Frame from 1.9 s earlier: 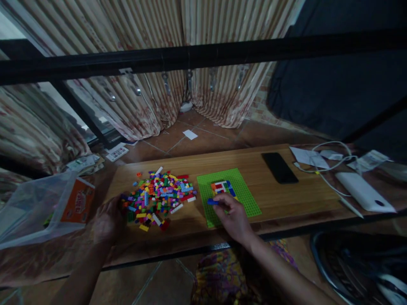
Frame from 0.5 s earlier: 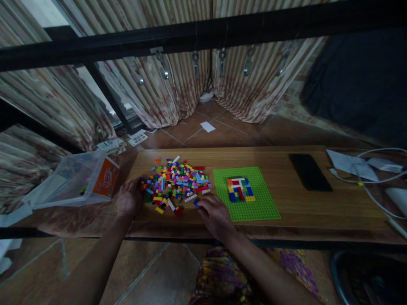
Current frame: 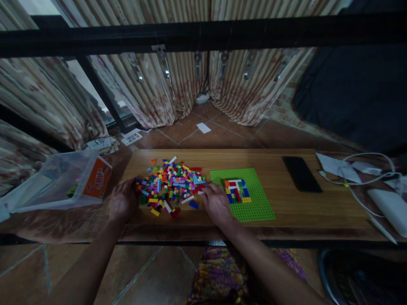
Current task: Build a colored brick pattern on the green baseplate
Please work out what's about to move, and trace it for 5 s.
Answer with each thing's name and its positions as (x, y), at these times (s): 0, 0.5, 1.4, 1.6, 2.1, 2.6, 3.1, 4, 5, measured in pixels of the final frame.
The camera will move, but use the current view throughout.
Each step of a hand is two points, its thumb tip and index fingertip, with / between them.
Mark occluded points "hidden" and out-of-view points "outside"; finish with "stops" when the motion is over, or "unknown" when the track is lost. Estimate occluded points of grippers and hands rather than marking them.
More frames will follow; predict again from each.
white brick: (201, 192) (231, 191) (246, 183) stops
right hand: (203, 194)/(201, 195) (234, 194)/(232, 192) (250, 183)/(248, 181) (250, 179)/(247, 179) (245, 180)/(243, 181) (248, 180)/(244, 181) (212, 204)/(208, 202) (207, 189)/(205, 190) (255, 193)/(253, 192)

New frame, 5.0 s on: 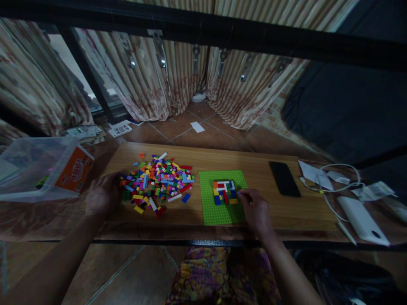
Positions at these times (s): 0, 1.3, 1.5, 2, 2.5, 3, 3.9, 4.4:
small green brick: (240, 194) (231, 184) stops
small lavender brick: hidden hidden hidden hidden hidden hidden (201, 197) (232, 191)
right hand: (242, 194)/(239, 194) (231, 191)/(227, 191) (236, 191)/(229, 187) (209, 197)/(202, 195) (182, 191)/(176, 193) (181, 188)/(178, 188) (200, 197)/(199, 195) (234, 191)/(230, 192)

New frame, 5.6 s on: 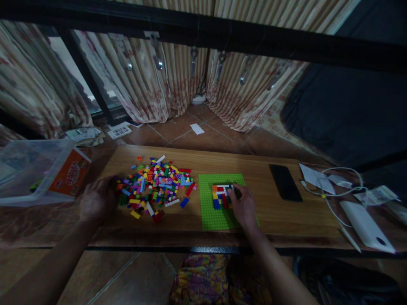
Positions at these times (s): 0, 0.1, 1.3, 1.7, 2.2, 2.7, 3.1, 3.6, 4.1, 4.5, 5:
small yellow brick: hidden hidden hidden hidden hidden hidden hidden hidden hidden (205, 203) (236, 203)
right hand: (231, 189)/(233, 185) (230, 190)/(233, 186) (180, 218)/(174, 217) (158, 237)/(151, 238) (164, 221)/(158, 214) (135, 234)/(128, 236) (160, 216)/(155, 210) (141, 205)/(140, 205) (154, 204)/(149, 199) (204, 207)/(206, 198) (237, 206)/(236, 200)

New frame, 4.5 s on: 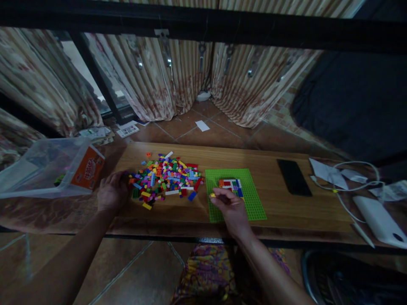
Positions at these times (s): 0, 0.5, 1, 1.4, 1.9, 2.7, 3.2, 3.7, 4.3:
small yellow brick: (212, 196) (243, 196) (240, 187) stops
right hand: (212, 198)/(213, 191) (244, 198)/(242, 193) (241, 188)/(239, 185) (240, 189)/(238, 185) (241, 188)/(238, 186) (240, 186)/(240, 189) (242, 188)/(238, 189) stops

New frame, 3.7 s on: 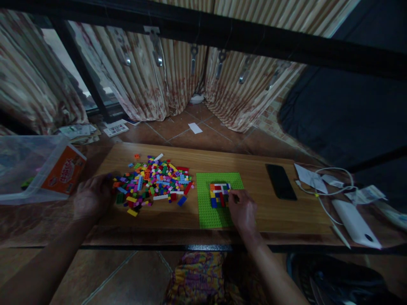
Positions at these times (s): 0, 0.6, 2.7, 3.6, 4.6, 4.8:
small yellow brick: (230, 192) (230, 193) (241, 186) (230, 191) stops
right hand: (232, 193)/(228, 194) (233, 194)/(230, 195) (242, 185)/(237, 186) (229, 194)/(228, 188) (226, 197)/(227, 190) (200, 208)/(196, 202)

